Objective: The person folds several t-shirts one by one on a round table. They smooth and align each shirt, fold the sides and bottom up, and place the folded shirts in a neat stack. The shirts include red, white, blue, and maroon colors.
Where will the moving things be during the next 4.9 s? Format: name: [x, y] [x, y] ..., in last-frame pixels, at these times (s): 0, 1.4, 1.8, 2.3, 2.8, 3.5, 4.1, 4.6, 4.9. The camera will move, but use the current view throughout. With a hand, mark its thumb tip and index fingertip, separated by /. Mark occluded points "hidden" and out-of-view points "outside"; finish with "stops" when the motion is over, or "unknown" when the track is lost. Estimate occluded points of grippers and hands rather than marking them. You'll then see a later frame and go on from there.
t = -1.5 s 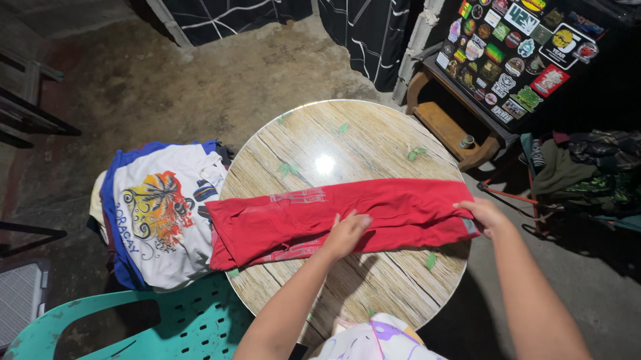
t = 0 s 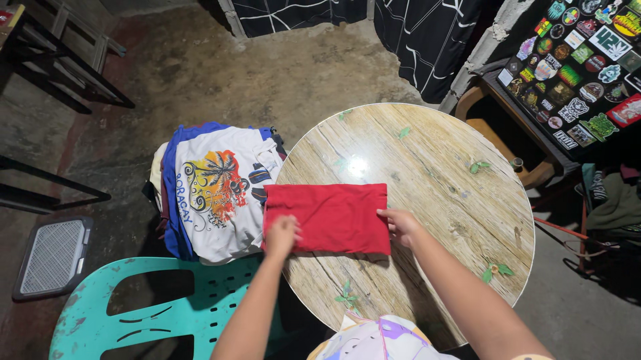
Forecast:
red printed t-shirt: [327, 219] [357, 221] [360, 223] [362, 223] [359, 221] [359, 221] [371, 195] [380, 148] [379, 137]
left hand: [293, 218]/[297, 224] [298, 207]/[290, 204] [333, 218]/[321, 220] [335, 244]/[317, 246] [362, 229]/[363, 205] [313, 213]/[295, 196] [323, 199]/[315, 191] [355, 177]/[357, 154] [353, 163]/[365, 148]
right hand: [378, 211]/[378, 211] [419, 262]/[412, 253] [422, 263]/[414, 254] [414, 256]/[420, 252] [353, 226]/[355, 203] [409, 218]/[426, 197] [419, 200]/[420, 194] [418, 182]/[409, 164] [419, 168]/[403, 149]

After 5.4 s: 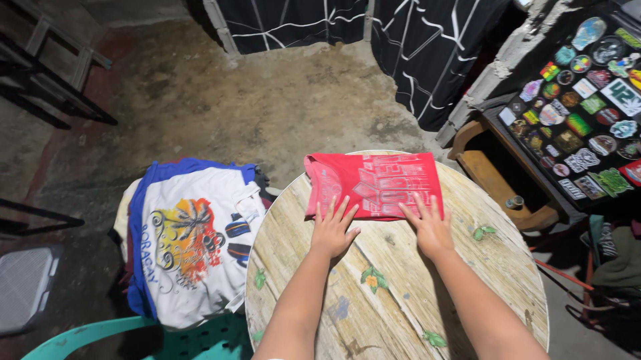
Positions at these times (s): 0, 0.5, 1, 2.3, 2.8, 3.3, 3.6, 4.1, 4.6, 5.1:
white Boracay tank top: [196, 241] [196, 241] [212, 240] [389, 311] [385, 293] [398, 293] [403, 299] [401, 316] [418, 287] [427, 296]
left hand: [358, 230]/[356, 205] [227, 269]/[223, 267] [247, 297]/[245, 293] [367, 258]/[372, 243] [358, 334]/[343, 319] [397, 322]/[385, 271] [413, 319]/[407, 293] [438, 328]/[428, 309] [401, 332]/[401, 312] [361, 308]/[354, 309]
right hand: [424, 224]/[401, 204] [362, 279]/[355, 260] [304, 316]/[297, 298] [409, 290]/[409, 284] [392, 319]/[394, 323] [417, 293]/[405, 274] [424, 282]/[407, 277] [413, 293]/[412, 282] [489, 267]/[471, 257] outside

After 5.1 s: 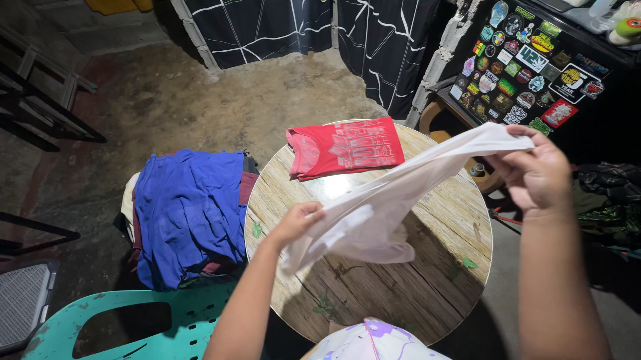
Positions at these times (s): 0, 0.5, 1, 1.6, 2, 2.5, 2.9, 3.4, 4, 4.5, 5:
white Boracay tank top: [379, 205] [380, 198] [370, 207] [368, 151] [369, 82] [361, 197] [364, 236] [366, 235] [364, 234] [360, 238] [365, 178]
left hand: [329, 213]/[326, 221] [253, 202]/[261, 199] [254, 181]/[256, 177] [243, 109]/[250, 102] [176, 103]/[165, 87] [239, 264]/[246, 266] [267, 325]/[259, 328] [281, 205]/[277, 190] [287, 206]/[278, 205] [258, 196]/[249, 199] [219, 138]/[214, 138]
right hand: [503, 154]/[509, 131] [545, 139]/[544, 134] [494, 177]/[499, 173] [513, 96]/[501, 83] [633, 90]/[616, 64] [521, 238]/[510, 242] [489, 298]/[479, 297] [441, 203]/[446, 187] [419, 196]/[421, 187] [451, 209]/[451, 212] [547, 119]/[535, 125]

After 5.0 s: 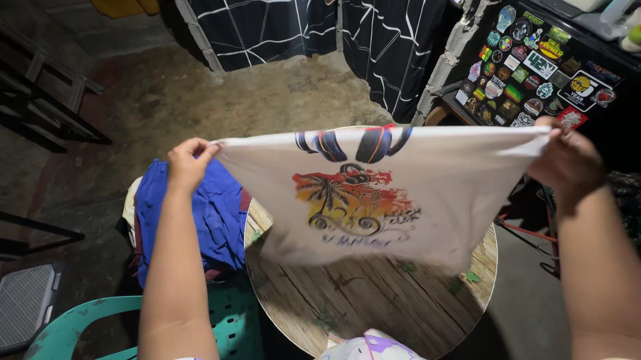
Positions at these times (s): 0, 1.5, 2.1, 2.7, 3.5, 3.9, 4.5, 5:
white Boracay tank top: [363, 192] [363, 165] [356, 187] [364, 166] [342, 190] [327, 192] [350, 193] [359, 219]
left hand: [216, 147]/[211, 147] [220, 154]/[222, 144] [224, 161]/[233, 161] [181, 143]/[193, 133] [328, 134]/[328, 117] [262, 134]/[269, 119] [278, 146]/[273, 141] [301, 257]/[303, 248]
right hand: [557, 135]/[543, 141] [539, 112]/[532, 110] [517, 132]/[508, 138] [586, 101]/[575, 99] [376, 180]/[375, 155] [413, 194]/[395, 179] [429, 145]/[425, 132] [447, 244]/[436, 241]

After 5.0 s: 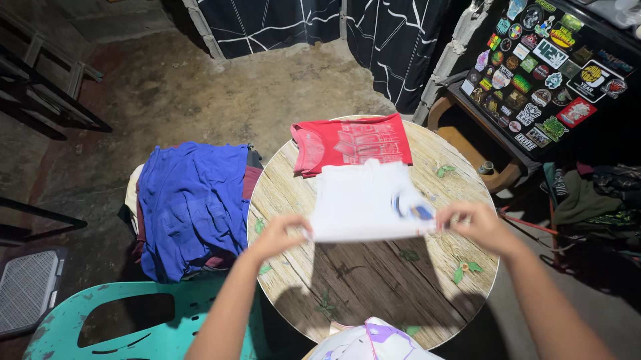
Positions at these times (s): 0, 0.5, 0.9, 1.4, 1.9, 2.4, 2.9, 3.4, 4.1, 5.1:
white Boracay tank top: [368, 203] [365, 245] [365, 228] [364, 209] [358, 118] [352, 137] [360, 135] stops
blue t-shirt: [194, 207] [194, 207] [194, 207] [194, 207] [194, 207] [194, 207] [194, 207] [204, 200] [199, 194] [372, 210]
left hand: [306, 242]/[308, 234] [311, 244]/[311, 234] [316, 219]/[297, 210] [329, 209]/[326, 208] [318, 123]/[320, 120] [320, 157]/[315, 157] [291, 173]/[289, 170] [249, 226]/[232, 237] [263, 197]/[262, 189] [331, 210]/[353, 209]
right hand: [452, 230]/[441, 227] [422, 235]/[419, 229] [413, 217]/[426, 205] [397, 215]/[398, 199] [398, 129]/[393, 108] [392, 157]/[394, 138] [359, 159]/[363, 148] [276, 203]/[273, 194] [268, 197]/[265, 182] [505, 126]/[499, 128]

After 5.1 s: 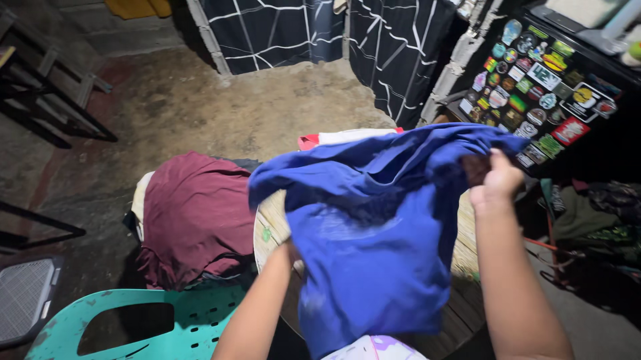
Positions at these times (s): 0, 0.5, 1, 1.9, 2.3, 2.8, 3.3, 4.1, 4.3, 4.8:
blue t-shirt: [373, 225] [403, 227] [403, 230] [393, 240] [395, 240] [364, 257] [422, 241] [404, 241] [398, 244] [358, 215]
left hand: [334, 224]/[354, 224] [353, 248]/[367, 234] [369, 238]/[372, 234] [371, 237]/[371, 226] [350, 211]/[360, 211] [403, 216]/[397, 225] [479, 319]/[484, 305] [413, 218]/[416, 201] [378, 196]/[378, 183] [295, 172]/[316, 174]
right hand: [497, 149]/[491, 150] [374, 266]/[378, 252] [402, 220]/[400, 222] [406, 205]/[397, 203] [424, 229]/[404, 199] [376, 208]/[366, 203] [364, 200]/[352, 197] [390, 198]/[376, 196] [379, 192]/[365, 194] [446, 151]/[438, 144]

